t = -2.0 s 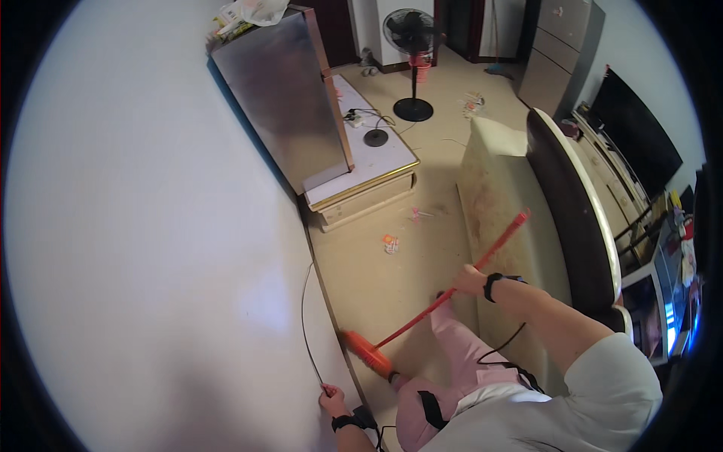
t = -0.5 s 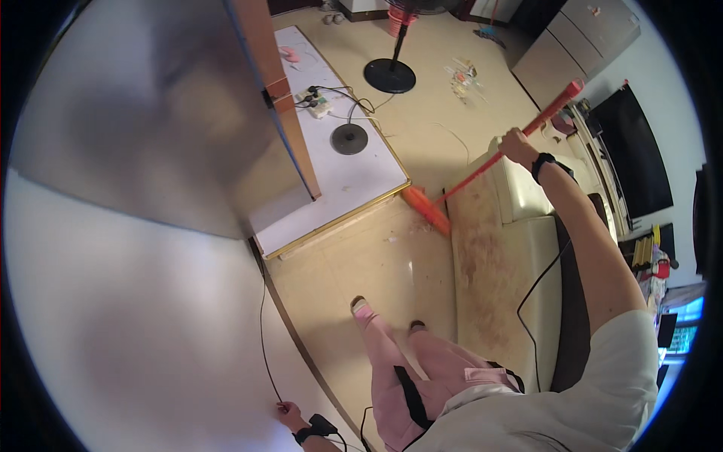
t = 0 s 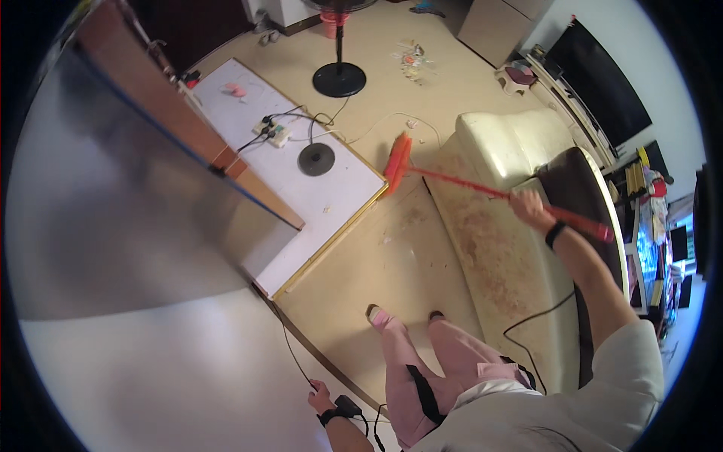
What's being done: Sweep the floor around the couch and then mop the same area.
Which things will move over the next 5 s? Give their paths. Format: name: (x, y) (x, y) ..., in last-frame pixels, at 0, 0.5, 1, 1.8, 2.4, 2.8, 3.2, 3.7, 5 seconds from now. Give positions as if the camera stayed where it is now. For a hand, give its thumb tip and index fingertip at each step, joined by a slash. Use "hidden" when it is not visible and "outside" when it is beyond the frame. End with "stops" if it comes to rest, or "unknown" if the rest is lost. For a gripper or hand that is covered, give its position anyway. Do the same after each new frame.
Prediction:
orange broom with red handle: (480, 189) (468, 308) (454, 330) (448, 285) (446, 341) (464, 284) (464, 317) (439, 281) (453, 281)
thin black cable: (290, 350) (274, 342) (270, 342) (266, 341) (247, 333) (276, 331) (283, 337) (264, 342) (274, 332)
left hand: (310, 389)/(310, 384) (300, 381)/(298, 379) (292, 384)/(292, 383) (288, 380)/(285, 381) (278, 367)/(275, 362) (288, 369)/(288, 360) (295, 368)/(295, 360) (292, 367)/(292, 361) (285, 355)/(287, 350)
right hand: (517, 201)/(518, 200) (508, 370)/(509, 369) (483, 393)/(486, 390) (473, 351)/(475, 347) (476, 409)/(478, 407) (478, 336)/(482, 332) (490, 377)/(492, 373) (480, 349)/(482, 346) (481, 333)/(476, 341)

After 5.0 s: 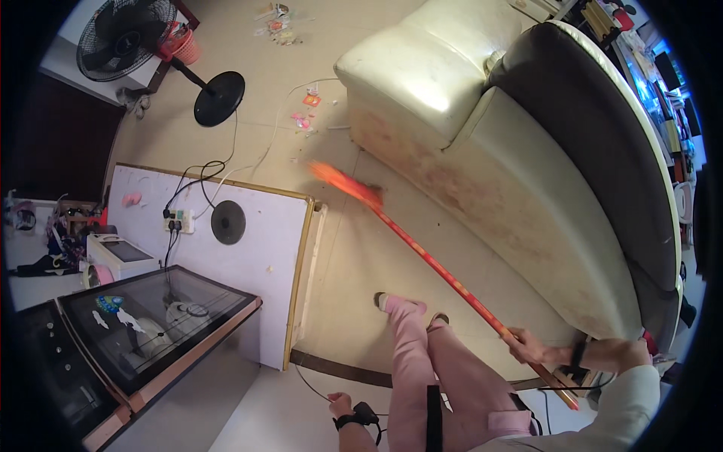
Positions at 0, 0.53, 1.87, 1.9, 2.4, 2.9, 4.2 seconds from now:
orange broom with red handle: (446, 276) (409, 241) (482, 310) (460, 316) (463, 299) (409, 251) (413, 248)
thin black cable: (310, 385) (303, 383) (299, 377) (284, 393) (283, 384) (304, 379) (472, 293)
left hand: (331, 399)/(329, 394) (322, 402)/(321, 397) (326, 396)/(325, 390) (326, 396)/(325, 390) (313, 392)/(315, 388) (333, 396)/(333, 400) (424, 260)/(421, 260)
right hand: (503, 331)/(501, 337) (442, 284)/(440, 285) (532, 369)/(530, 363) (538, 377)/(537, 372) (502, 350)/(503, 347) (437, 290)/(437, 290) (466, 307)/(467, 302)

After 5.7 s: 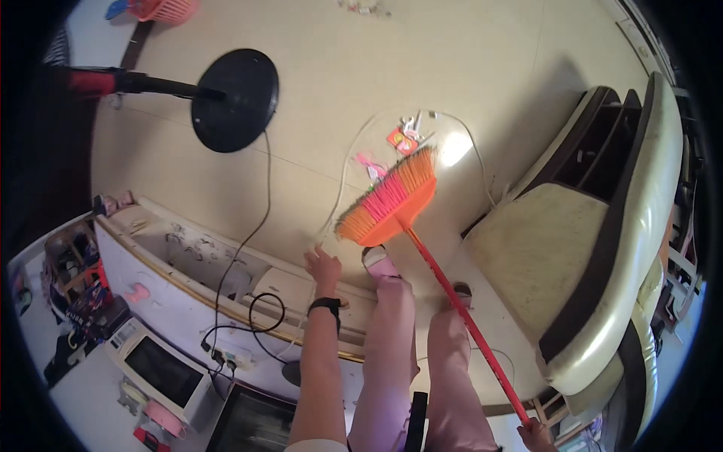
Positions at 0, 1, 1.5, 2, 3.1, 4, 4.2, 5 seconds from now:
orange broom with red handle: (452, 296) (435, 255) (447, 317) (434, 233) (405, 231) (449, 405) (475, 410) (607, 262)
white power cord: (350, 153) (382, 135) (373, 225) (414, 269) (395, 290) (307, 138) (286, 156) (435, 251)
left hand: (335, 260)/(315, 247) (305, 286)/(318, 275) (335, 267)/(362, 267) (325, 362)/(328, 371) (309, 416)/(323, 413) (233, 211)/(236, 190) (250, 203)/(250, 185) (277, 329)/(279, 324)
right hand: (521, 429)/(527, 427) (465, 371)/(471, 376) (482, 436)/(489, 436) (462, 349)/(468, 349) (439, 342)/(447, 345) outside outside (584, 351)/(573, 371)

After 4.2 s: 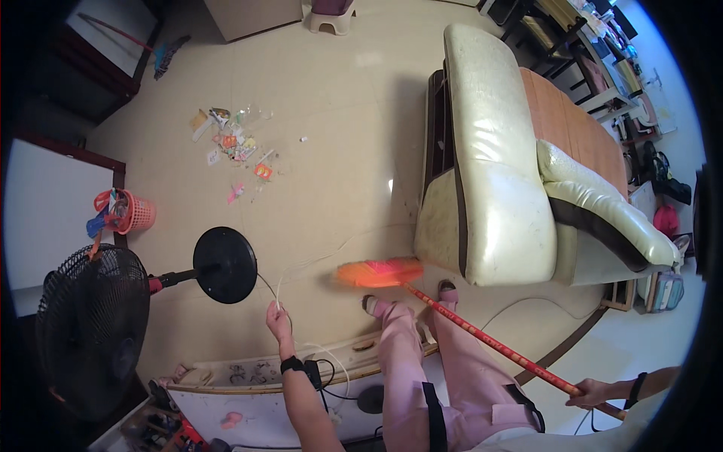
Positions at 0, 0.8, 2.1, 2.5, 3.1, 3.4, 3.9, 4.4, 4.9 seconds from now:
orange broom with red handle: (486, 338) (439, 210) (428, 185) (408, 242) (412, 240) (370, 244) (399, 230) (405, 206) (430, 177)
white power cord: (284, 275) (393, 271) stops
left hand: (280, 309)/(274, 300) (339, 377)/(340, 375) (418, 184)/(417, 188) (412, 236)/(409, 242) (409, 242)/(406, 246) (364, 226)/(362, 230) (388, 217)/(386, 222) (368, 186)/(366, 190) (406, 200)/(401, 205)
right hand: (568, 405)/(577, 405) (471, 254)/(479, 267) (521, 371)/(534, 334) (368, 438)/(423, 411) outside/(445, 433) outside/(429, 419) (437, 407)/(465, 365) (522, 408)/(556, 370) (649, 231)/(657, 253)

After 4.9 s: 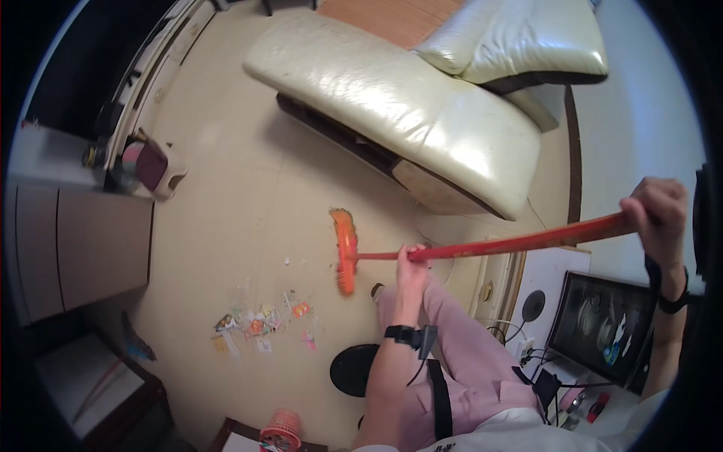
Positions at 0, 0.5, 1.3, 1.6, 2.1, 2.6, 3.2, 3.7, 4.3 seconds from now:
orange broom with red handle: (452, 251) (433, 234) (461, 265) (460, 301) (447, 246) (430, 179) (318, 184) (296, 71) (174, 166)
left hand: (423, 236)/(426, 244) (391, 220)/(396, 223) (466, 256)/(461, 261) (449, 284)/(450, 286) (429, 232)/(434, 237) (401, 163)/(405, 167) (289, 183)/(290, 184) (271, 78)/(274, 78) (170, 181)/(169, 178)
right hand: (649, 216)/(658, 231) (640, 234)/(650, 232) (580, 372)/(582, 360) (598, 377)/(596, 371) (590, 351)/(597, 333) (616, 183)/(607, 151) (375, 56)/(351, 48) outside (96, 65)/(92, 69)

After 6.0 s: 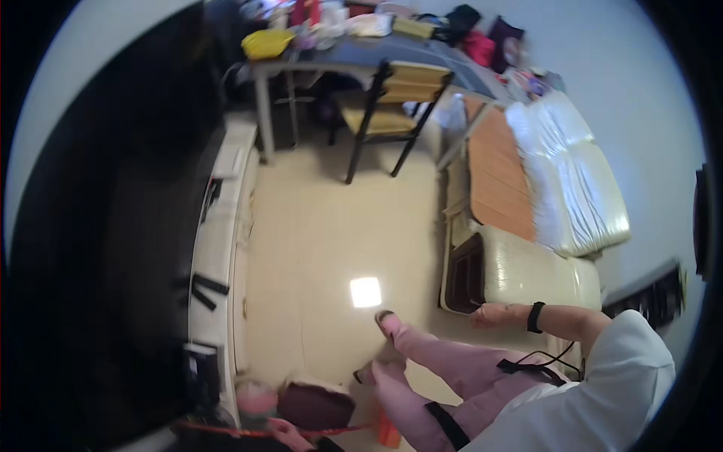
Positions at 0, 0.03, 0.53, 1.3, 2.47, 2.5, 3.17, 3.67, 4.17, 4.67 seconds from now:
orange broom with red handle: (311, 433) (313, 424) (389, 430) (502, 412) (385, 446) (390, 450) outside stops
left hand: (272, 410)/(269, 408) (281, 408)/(279, 406) (307, 333)/(304, 331) (431, 220)/(417, 221) (523, 429)/(520, 431) (518, 432)/(515, 433) outside outside outside outside
right hand: (478, 325)/(477, 322) (483, 327)/(481, 323) (523, 345)/(521, 344) (544, 353)/(540, 355) (401, 435)/(399, 431) (404, 438)/(402, 433) outside unknown

